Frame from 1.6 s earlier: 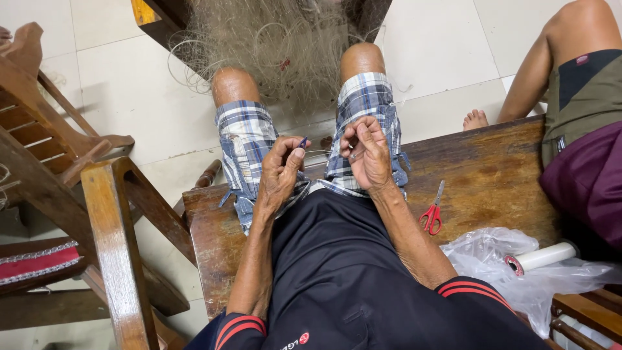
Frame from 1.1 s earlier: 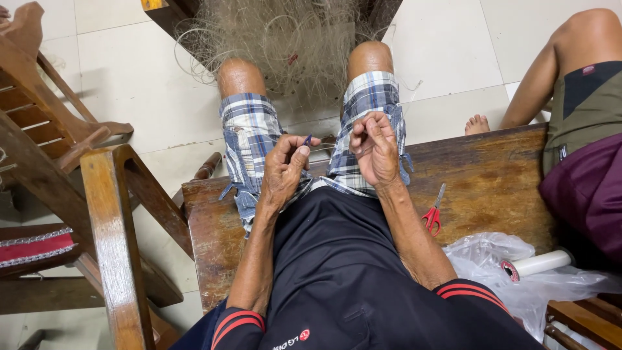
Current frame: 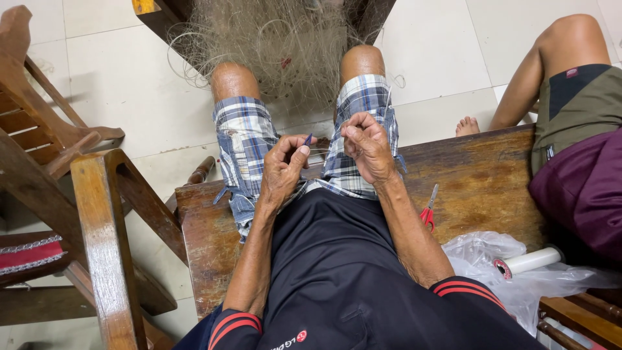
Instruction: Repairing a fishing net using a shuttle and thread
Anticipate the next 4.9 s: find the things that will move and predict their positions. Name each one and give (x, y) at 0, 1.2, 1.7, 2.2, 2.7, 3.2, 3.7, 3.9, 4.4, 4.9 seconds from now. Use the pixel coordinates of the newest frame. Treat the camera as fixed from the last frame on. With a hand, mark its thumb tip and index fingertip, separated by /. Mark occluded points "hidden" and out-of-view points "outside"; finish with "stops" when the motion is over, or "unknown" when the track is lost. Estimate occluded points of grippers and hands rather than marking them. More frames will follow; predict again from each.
dark blue netting shuttle: (306, 143) (311, 144) (317, 141) (315, 139) (303, 136) (271, 142) (256, 160) (256, 157) (252, 136) (250, 116)
clear nylon thread: (325, 150) (322, 151) (324, 148) (323, 147) (318, 144) (306, 155) (304, 156) (303, 154) (302, 154) (299, 151)
left hand: (307, 146)/(313, 145) (311, 147)/(316, 147) (316, 144)/(320, 144) (314, 142)/(318, 141) (304, 138)/(310, 138) (270, 142)/(276, 140) (255, 148)/(261, 147) (255, 145)/(260, 143) (247, 130)/(251, 127) (245, 106)/(249, 102)
right hand: (347, 125)/(350, 122) (325, 139)/(328, 133) (325, 139)/(327, 134) (334, 131)/(327, 137) (340, 129)/(327, 141) (344, 127)/(328, 141) (345, 128)/(328, 141) (340, 133)/(329, 141) (336, 134)/(329, 141) (348, 125)/(326, 141)

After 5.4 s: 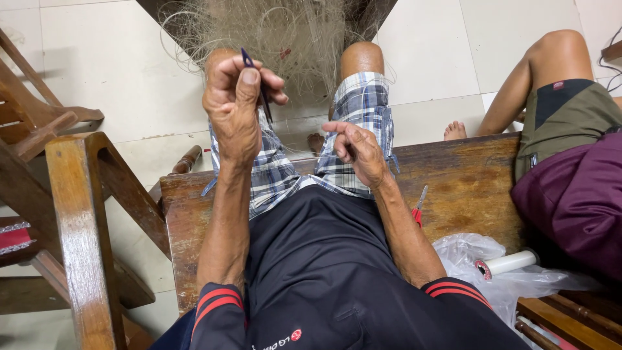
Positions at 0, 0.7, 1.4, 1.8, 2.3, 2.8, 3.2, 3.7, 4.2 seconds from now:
dark blue netting shuttle: (258, 85) (263, 64) (258, 71) (252, 88) (255, 111) (311, 139) (291, 116) (313, 130) (326, 129)
clear nylon thread: (299, 149) (306, 149) (305, 145) (304, 146) (306, 144) (327, 145) (314, 145) (325, 144) (332, 140)
left hand: (253, 72)/(257, 69) (255, 46)/(261, 47) (249, 54)/(254, 54) (242, 71)/(248, 69) (251, 99)/(253, 96) (316, 138)/(321, 135) (293, 118)/(296, 117) (311, 129)/(312, 131) (320, 126)/(323, 129)
right hand: (348, 128)/(325, 128) (354, 128)/(340, 125) stops

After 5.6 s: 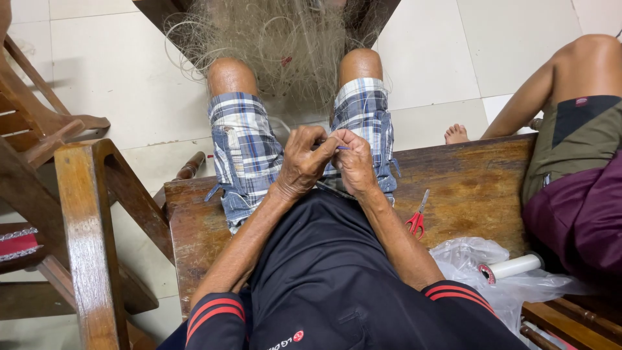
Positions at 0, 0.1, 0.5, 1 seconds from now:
dark blue netting shuttle: (336, 147) (338, 149) (337, 158) (321, 145)
left hand: (336, 146)/(336, 142) (335, 147)/(336, 145) (329, 154)/(332, 154) (322, 148)/(321, 143)

